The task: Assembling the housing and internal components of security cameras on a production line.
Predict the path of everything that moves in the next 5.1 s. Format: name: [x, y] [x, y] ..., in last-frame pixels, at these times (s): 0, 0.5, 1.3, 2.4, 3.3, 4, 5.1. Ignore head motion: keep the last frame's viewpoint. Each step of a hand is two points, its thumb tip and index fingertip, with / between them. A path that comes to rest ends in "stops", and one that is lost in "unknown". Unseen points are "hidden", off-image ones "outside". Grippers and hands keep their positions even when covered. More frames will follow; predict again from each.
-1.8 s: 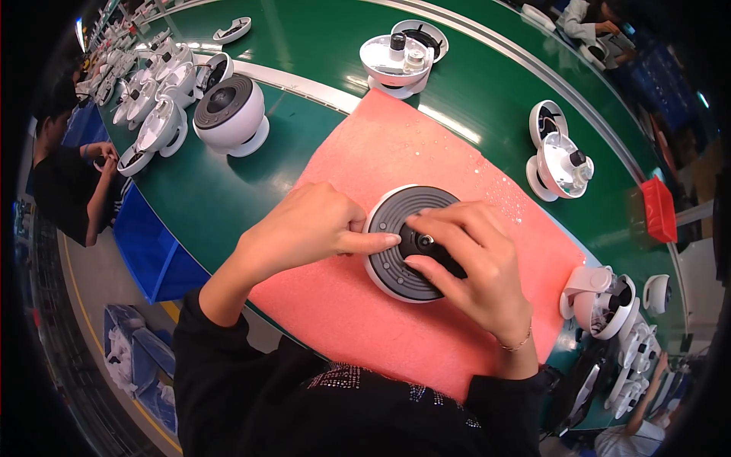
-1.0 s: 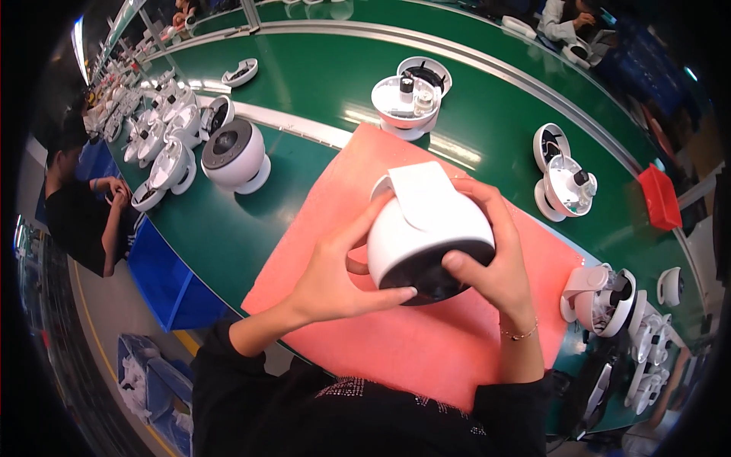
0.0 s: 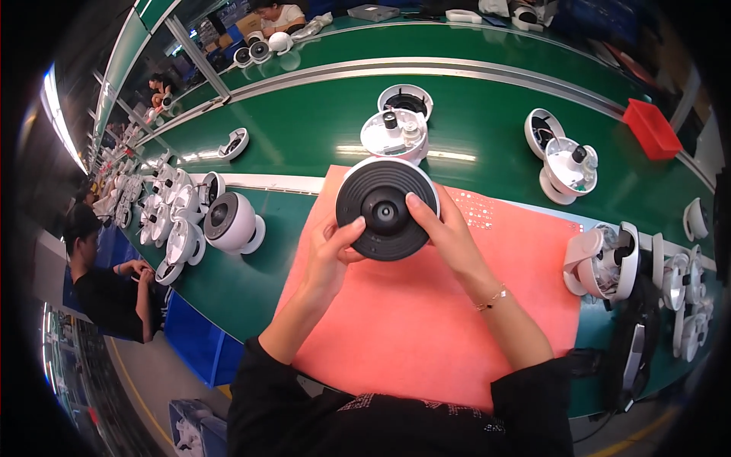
white dome security camera with black face: [387, 208] [392, 187] [266, 200] hidden [265, 196] stops
white security camera with wired black-faced cover: [567, 165] [567, 165] [593, 173] [459, 127] [416, 232] [397, 313] [397, 322]
white security camera with wired black-faced cover: [395, 134] [395, 134] [395, 134] [269, 213] [298, 249] stops
left hand: [359, 220]/[369, 204] [358, 193]/[373, 187] [255, 202]/[269, 202] [213, 222]/[242, 209] [333, 306]/[387, 300] [288, 322]/[345, 312] [356, 334]/[365, 318]
right hand: [407, 199]/[409, 179] [402, 212]/[424, 164] [585, 173]/[584, 193] [477, 141]/[471, 141] [469, 200]/[437, 201] [462, 365]/[458, 357] [441, 340]/[441, 301]

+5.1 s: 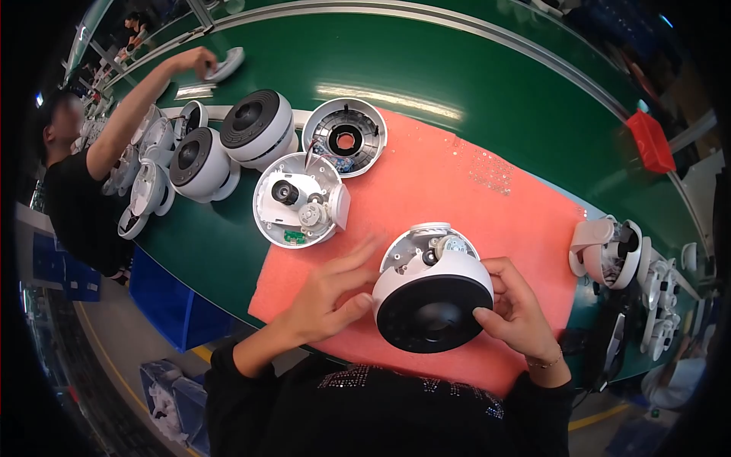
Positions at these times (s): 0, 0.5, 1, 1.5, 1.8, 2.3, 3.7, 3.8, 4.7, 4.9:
white security camera with wired black-faced cover: [433, 292] [436, 280] [439, 278] [444, 280] [453, 283] [483, 272] [610, 122] [627, 132] [566, 126] [602, 160]
left hand: [381, 305]/[381, 282] [402, 293]/[358, 275] [396, 287]/[351, 271] [394, 284]/[351, 274] [415, 305]/[401, 221] [422, 306]/[409, 228] [419, 127]/[420, 107] [443, 174]/[426, 116] [295, 249]/[273, 232] [289, 226]/[271, 206]
right hand: [471, 311]/[471, 269] [466, 252]/[481, 270] [437, 307]/[450, 263] [453, 275]/[472, 221] [454, 277]/[463, 226] [441, 294]/[487, 215] [485, 121]/[497, 94] [497, 125]/[504, 93] [559, 128]/[538, 143] [511, 121]/[511, 114]

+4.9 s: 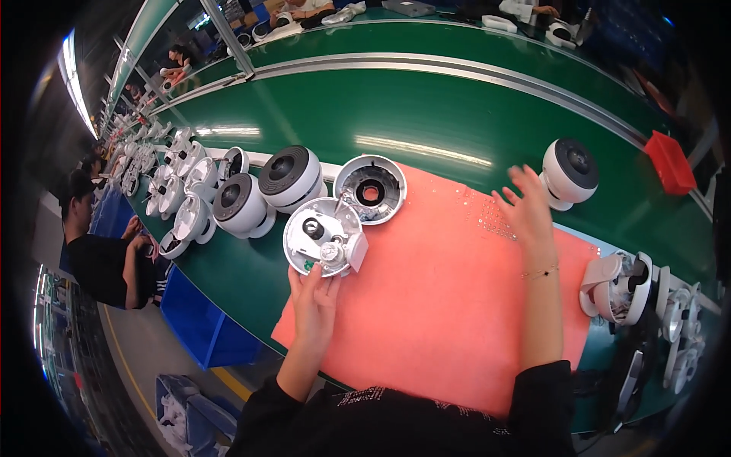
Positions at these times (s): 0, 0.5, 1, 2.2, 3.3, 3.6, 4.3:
white security camera with wired black-faced cover: [326, 234] [361, 234] [418, 346] [420, 339] [418, 337] [417, 336] [460, 301]
left hand: [316, 266]/[303, 248] [306, 220]/[336, 215] [465, 311]/[447, 311] [402, 362]/[373, 342] [398, 361]/[367, 347] [405, 362]/[361, 346] [442, 343]/[434, 253]
right hand: [515, 169]/[521, 161] [494, 279]/[490, 275] [465, 409]/[457, 362] [451, 319]/[467, 318] [425, 379]/[407, 342] [428, 373]/[411, 342] [454, 324]/[481, 257]

